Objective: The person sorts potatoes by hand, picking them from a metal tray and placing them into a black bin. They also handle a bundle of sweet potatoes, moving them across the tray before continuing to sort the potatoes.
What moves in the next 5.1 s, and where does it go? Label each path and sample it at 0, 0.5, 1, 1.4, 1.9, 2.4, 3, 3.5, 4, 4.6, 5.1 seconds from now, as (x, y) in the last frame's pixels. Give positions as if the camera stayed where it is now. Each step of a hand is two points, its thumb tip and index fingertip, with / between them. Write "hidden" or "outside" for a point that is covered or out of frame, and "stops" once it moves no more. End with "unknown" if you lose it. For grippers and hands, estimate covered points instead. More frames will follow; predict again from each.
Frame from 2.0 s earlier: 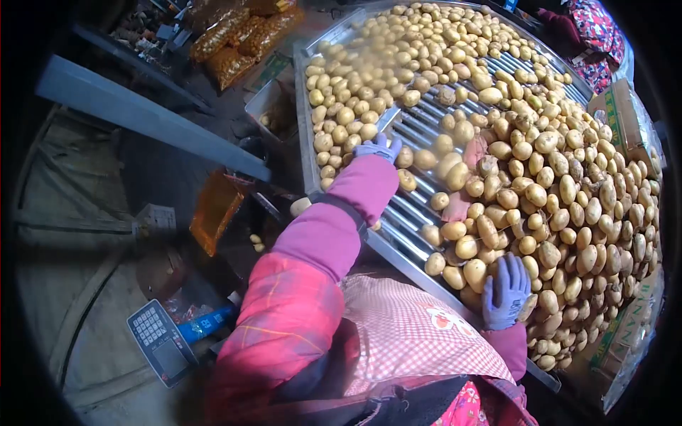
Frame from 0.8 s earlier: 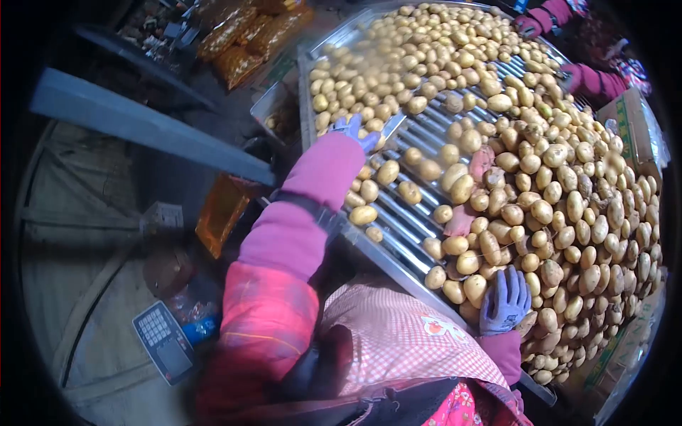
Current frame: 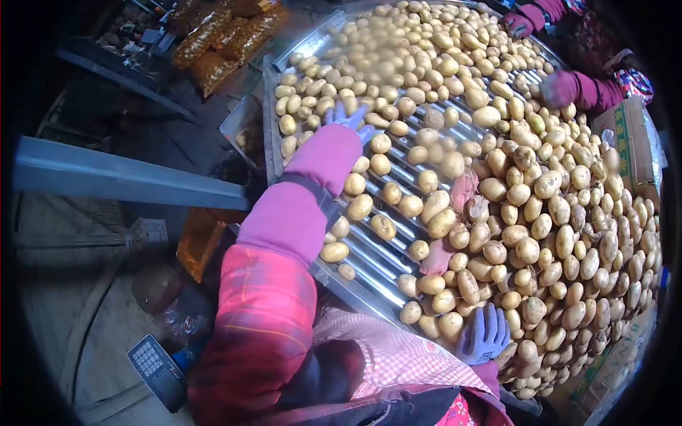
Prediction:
handful of small potatoes: hidden hidden hidden hidden hidden hidden hidden (440, 123) (445, 133) (251, 295) (224, 158)
left hand: (365, 133)/(370, 112) (384, 200)/(397, 165) (447, 234)/(464, 198) (458, 201)/(464, 170) (371, 159)/(377, 142) (419, 184)/(413, 163) (437, 164)/(434, 136) (449, 130)/(440, 121) (451, 129)/(444, 129) (231, 286)/(251, 279) (206, 182)/(218, 170)

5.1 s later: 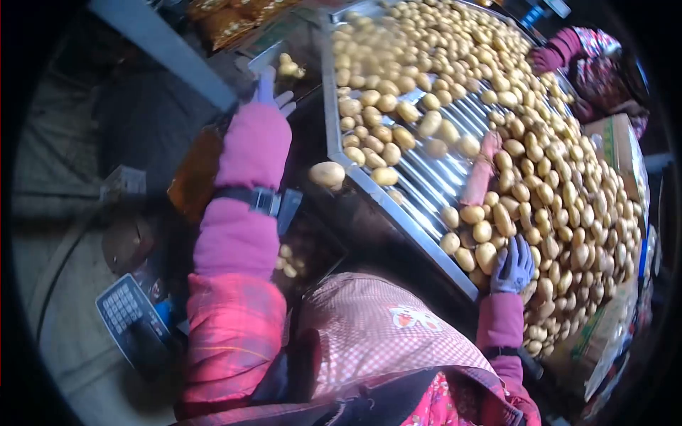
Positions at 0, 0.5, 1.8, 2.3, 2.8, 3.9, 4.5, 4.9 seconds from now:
handful of yellow potatoes: hidden (382, 177) (409, 162) (416, 166) (413, 165) (265, 245) hidden hidden
handful of large potatoes: hidden hidden hidden hidden hidden hidden (440, 194) (427, 189)
left hand: (266, 82)/(271, 82) (320, 164)/(310, 155) (404, 141)/(413, 143) (397, 136)/(416, 146) (401, 138)/(413, 145) (247, 232)/(258, 222) (361, 106)/(375, 112) (391, 148)/(403, 149)
right hand: (505, 251)/(513, 238) (497, 230)/(501, 222) (441, 140)/(440, 130) (444, 130)/(442, 119) (447, 122)/(446, 111) (449, 190)/(444, 178) (471, 218)/(468, 202) (431, 193)/(426, 174)

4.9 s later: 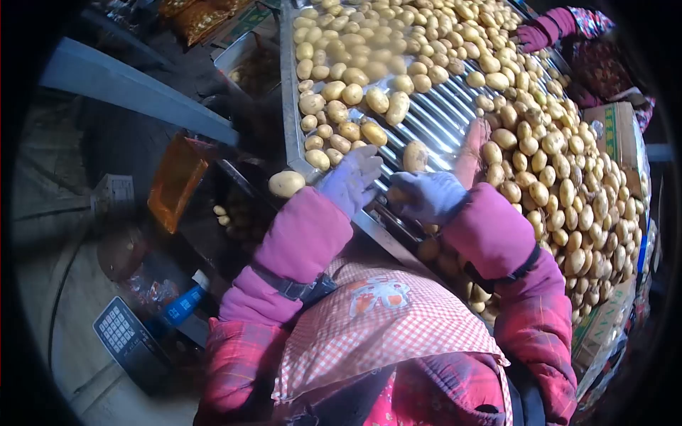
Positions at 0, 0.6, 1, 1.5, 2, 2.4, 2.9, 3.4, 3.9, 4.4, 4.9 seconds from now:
handful of large potatoes: (399, 195) (389, 171) (369, 159) (353, 169) (240, 243) (154, 188) hidden hidden hidden hidden hidden
pair of yellow potatoes: hidden hidden hidden hidden hidden hidden hidden (340, 174) (320, 192) (306, 202) (308, 195)
left hand: (354, 152)/(371, 150) (344, 132)/(378, 138) (335, 133)/(368, 133) (306, 142)/(353, 133) (208, 231)/(227, 216) (149, 213)/(162, 193) (328, 157)/(350, 158) (321, 155)/(344, 154) (300, 164)/(317, 148) (274, 161)/(308, 152) (276, 171)/(321, 161)
right hand: (403, 200)/(398, 177) (407, 129)/(404, 116) (389, 114)/(389, 91) (384, 136)/(370, 122) (374, 153)/(367, 143) (372, 166)/(368, 155) (366, 113)/(378, 102) (329, 101)/(327, 90) (323, 105)/(320, 96) (311, 121)/(305, 105) (343, 94)/(329, 75)

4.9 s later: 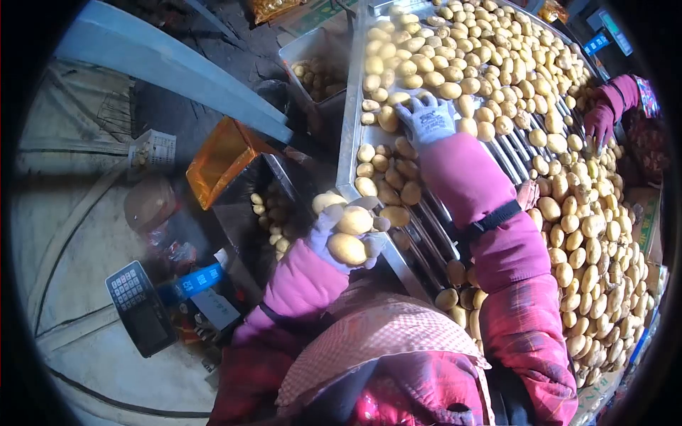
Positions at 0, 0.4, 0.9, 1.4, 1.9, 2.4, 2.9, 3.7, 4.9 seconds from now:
pair of yellow potatoes: (351, 234) (297, 222) (262, 258) hidden hidden hidden hidden hidden hidden
left hand: (325, 204)/(371, 202) (270, 192)/(308, 194) (232, 240)/(254, 234) (382, 279)/(417, 250) (481, 312)/(487, 283) (436, 281)/(459, 258) (424, 246)/(431, 224) stops
right hand: (406, 126)/(396, 102) (410, 135)/(411, 110) (482, 148)/(490, 132) (457, 142)/(463, 116) (513, 107)/(520, 98) (456, 139)/(451, 118) (454, 123)/(453, 98) (444, 92)/(457, 84) (392, 170)/(382, 144)

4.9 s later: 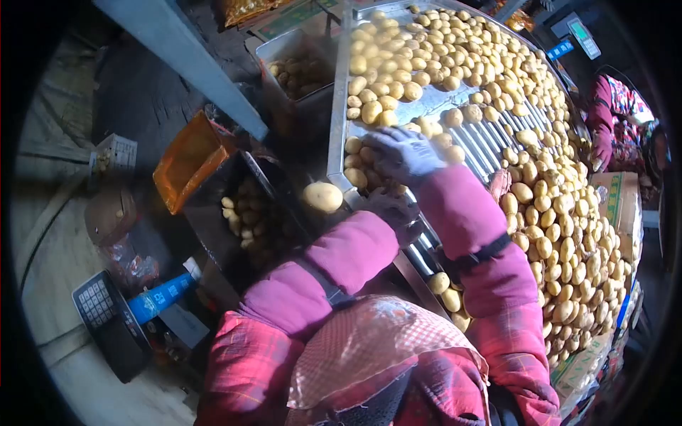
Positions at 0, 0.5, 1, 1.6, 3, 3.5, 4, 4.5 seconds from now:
left hand: (414, 229)/(413, 211) (414, 226)/(413, 195) (416, 226)/(412, 201) (417, 226)/(410, 202) (417, 224)/(407, 203) (429, 182)/(426, 166) (387, 179)/(378, 149) (337, 221)/(336, 190)
right hand: (383, 158)/(374, 133) (450, 181)/(458, 153) (439, 96)/(438, 86) (432, 114)/(425, 100) (465, 202)/(462, 190) (477, 317)/(495, 302) (475, 319)/(488, 301) (487, 324)/(506, 309)

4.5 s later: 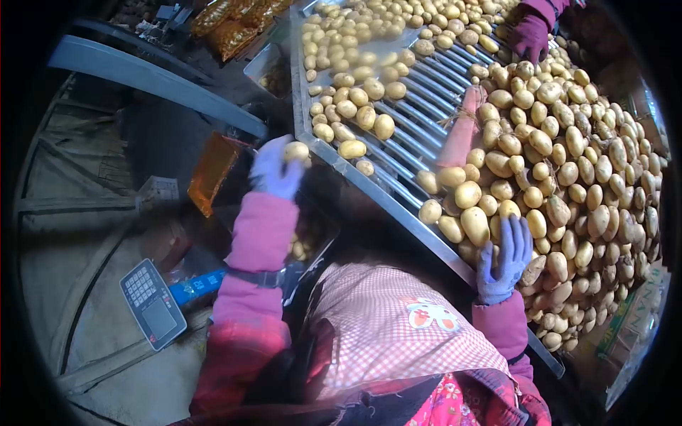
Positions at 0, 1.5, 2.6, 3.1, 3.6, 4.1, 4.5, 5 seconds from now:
tied pink bundle of sweet potatoes: (461, 130) (461, 130) (409, 91) (390, 116) (591, 268) (606, 320) stops
left hand: (299, 164)/(288, 139) (244, 116)/(238, 105) (401, 102)/(390, 97) (378, 114)/(369, 98) (594, 305)/(599, 290) (565, 293)/(572, 279) (447, 272)/(454, 268) (469, 236)/(489, 210)
right hand: (491, 245)/(506, 219) (502, 266)/(521, 247) (503, 269)/(523, 249) (503, 269)/(524, 252) (498, 285)/(511, 272) (581, 355)/(595, 363) (591, 329)/(604, 325) (548, 293)/(570, 296)

